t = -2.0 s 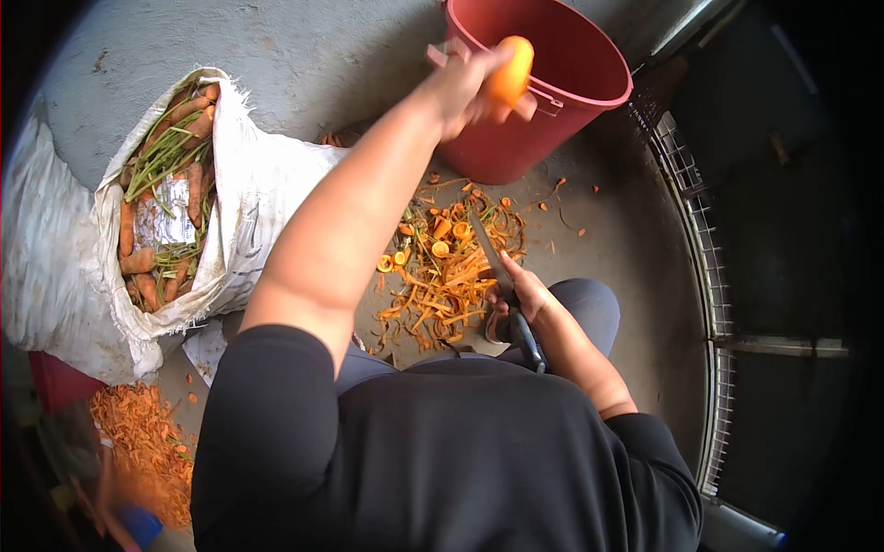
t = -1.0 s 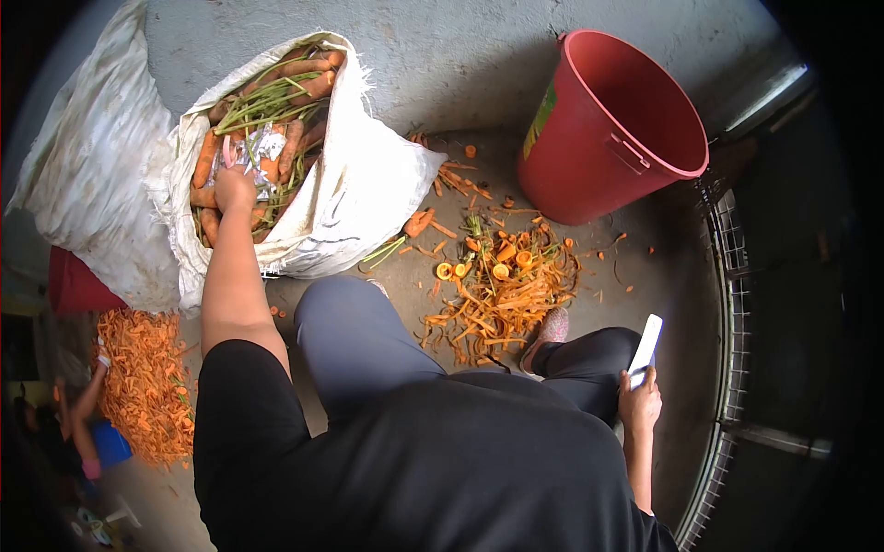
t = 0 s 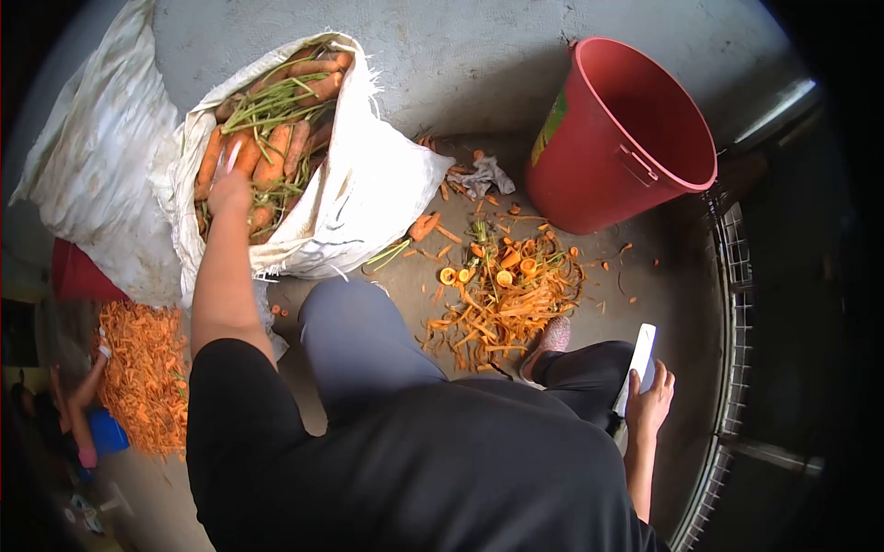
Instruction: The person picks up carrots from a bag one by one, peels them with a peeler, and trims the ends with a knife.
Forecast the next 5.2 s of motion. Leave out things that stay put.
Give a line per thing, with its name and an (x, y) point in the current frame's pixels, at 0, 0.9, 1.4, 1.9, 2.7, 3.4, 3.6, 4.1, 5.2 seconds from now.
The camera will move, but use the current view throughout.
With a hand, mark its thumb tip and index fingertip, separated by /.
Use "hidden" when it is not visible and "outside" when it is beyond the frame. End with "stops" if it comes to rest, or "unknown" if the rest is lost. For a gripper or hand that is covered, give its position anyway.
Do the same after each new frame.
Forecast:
pink vegetable peeler: (231, 157) (539, 259) (528, 263) (549, 256) (532, 267) (527, 259) (536, 258) (534, 266) (528, 274)
kitchen knife: (639, 363) (623, 314) stops
thick carrot with green stems: (316, 210) (533, 259) (508, 251) (513, 244) (523, 245) (510, 274) stops
left hand: (235, 174)/(231, 174) (520, 284)/(548, 267) (513, 257)/(524, 264) (523, 268)/(518, 261) (509, 240)/(523, 243) (510, 253)/(524, 268) (510, 248)/(528, 265) stops
right hand: (637, 375)/(662, 363) (552, 254)/(534, 257) (540, 267)/(542, 265) (554, 274)/(553, 275) (560, 278)/(555, 262) (550, 226)/(554, 229) (564, 224)/(563, 224) (549, 236)/(555, 236) (544, 241)/(552, 243)

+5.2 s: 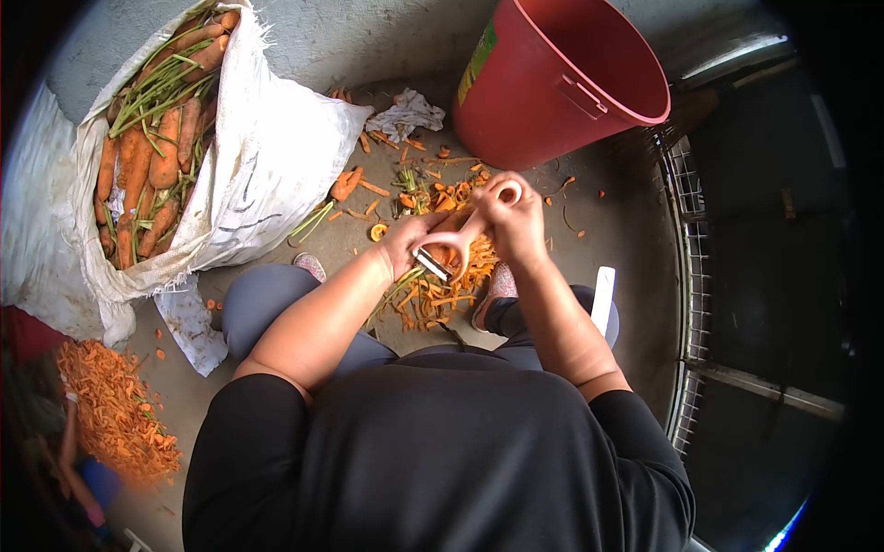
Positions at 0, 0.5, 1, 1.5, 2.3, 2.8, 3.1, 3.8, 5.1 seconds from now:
pink vegetable peeler: (464, 233) (542, 188) (543, 180) (546, 183) (468, 245) (474, 237) (548, 180) (476, 241) (551, 180)
thick carrot with green stems: (447, 233) (455, 207) (458, 232) (458, 235) (452, 235) (461, 224) (455, 235) (457, 228) (450, 230)
left hand: (443, 208)/(468, 222) (450, 200)/(452, 191) (448, 210)/(465, 232) (452, 213)/(467, 217) (450, 208)/(471, 227) (451, 207)/(472, 223) (450, 212)/(468, 229) (453, 207)/(473, 222) (445, 205)/(461, 225)
right hand: (480, 191)/(490, 193) (578, 164)/(578, 177) (572, 153)/(576, 163) (571, 152)/(577, 161) (478, 193)/(486, 203) (495, 181)/(503, 191) (579, 154)/(583, 165) (493, 185)/(502, 194) (578, 151)/(583, 163)

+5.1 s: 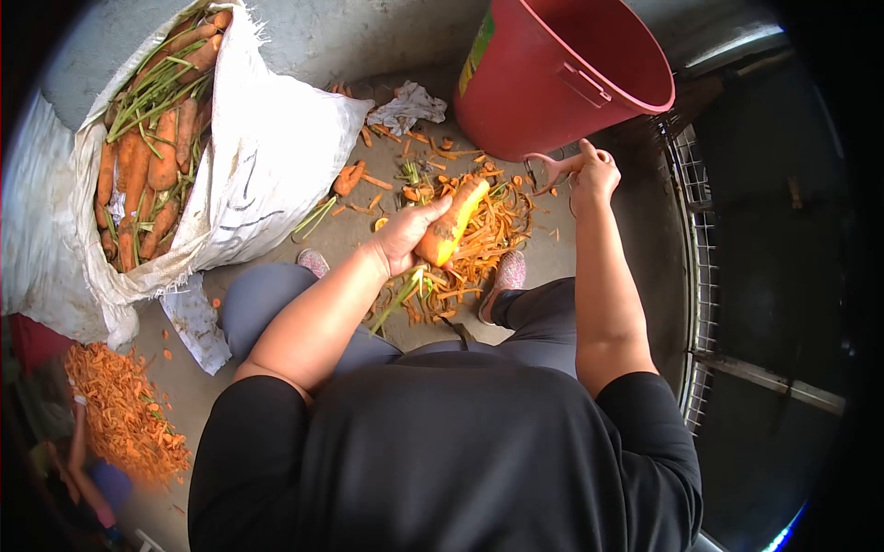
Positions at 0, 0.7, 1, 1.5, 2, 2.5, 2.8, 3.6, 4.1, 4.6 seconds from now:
pink vegetable peeler: (555, 170) (491, 217) (537, 173) (528, 174) (498, 196) (504, 195) (512, 203) (474, 238) (527, 184) (523, 196)
thick carrot with green stems: (452, 222) (455, 225) (456, 230) (456, 235) (453, 239) (457, 243) (448, 237) (454, 227) stops
left hand: (446, 197)/(464, 217) (447, 193)/(467, 211) (449, 202)/(464, 223) (452, 208)/(465, 228) (448, 210)/(469, 228) (454, 213)/(476, 232) (449, 201)/(473, 216) (451, 200)/(472, 224) (450, 205)/(475, 226) (448, 202)/(471, 220)
right hand: (582, 140)/(588, 152) (510, 160)/(516, 173) (563, 146)/(569, 155) (557, 141)/(561, 152) (513, 153)/(518, 162) (523, 151)/(527, 160) (537, 153)/(540, 167) (481, 184)/(492, 196) (554, 140)/(559, 150) (544, 155)/(551, 166)

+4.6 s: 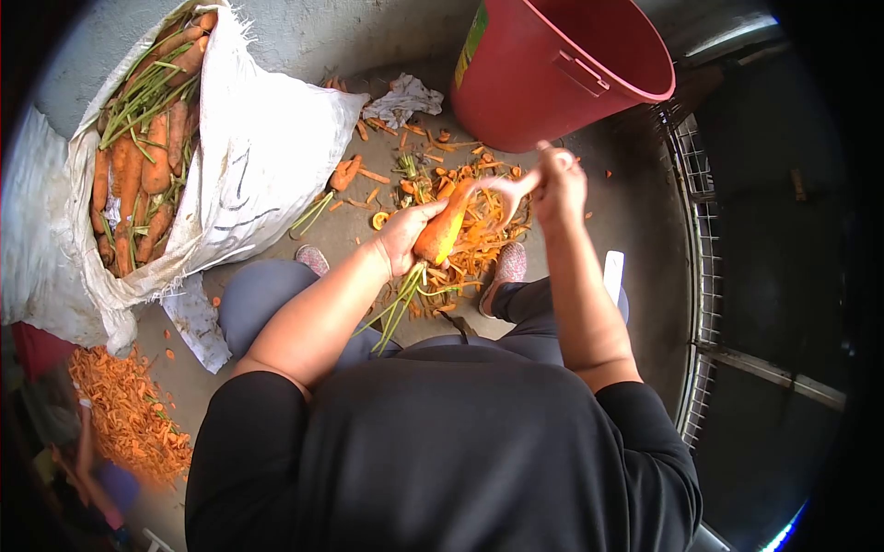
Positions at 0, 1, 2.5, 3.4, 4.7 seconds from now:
pink vegetable peeler: (518, 189) (506, 204) (482, 209) hidden (577, 188)
thick carrot with green stems: (445, 225) (443, 228) (445, 236) (466, 204) (487, 270)
left hand: (441, 196)/(465, 215) (443, 200)/(464, 215) (444, 205)/(460, 210) (450, 188)/(470, 223) (476, 256)/(498, 273)
right hand: (540, 146)/(547, 158) (528, 152)/(535, 163) (488, 152)/(500, 163) (475, 224)/(471, 190) (611, 155)/(613, 166)

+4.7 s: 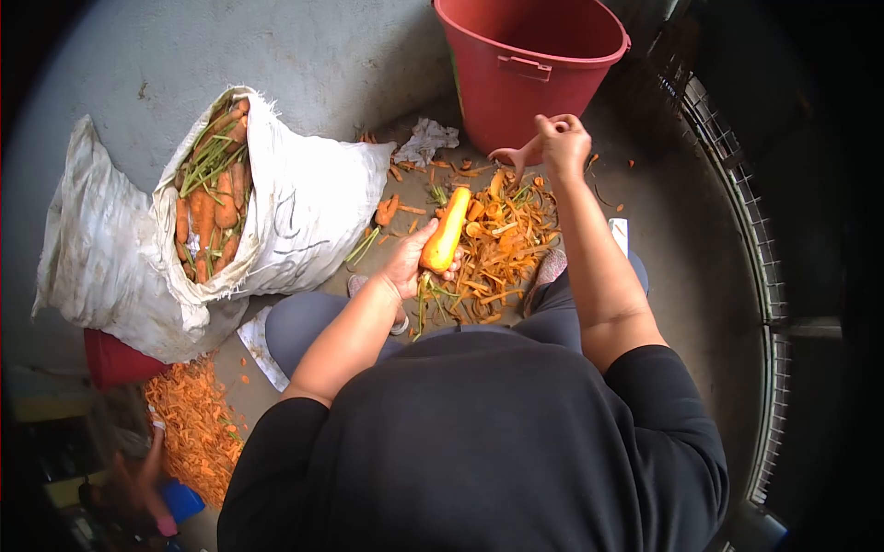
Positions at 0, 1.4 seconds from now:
pink vegetable peeler: (522, 155) (422, 216)
kitchen knife: (619, 236) (614, 259)
left hand: (432, 220)/(459, 233) (447, 243)/(458, 220)
right hand: (538, 117)/(546, 126) (570, 300)/(596, 279)

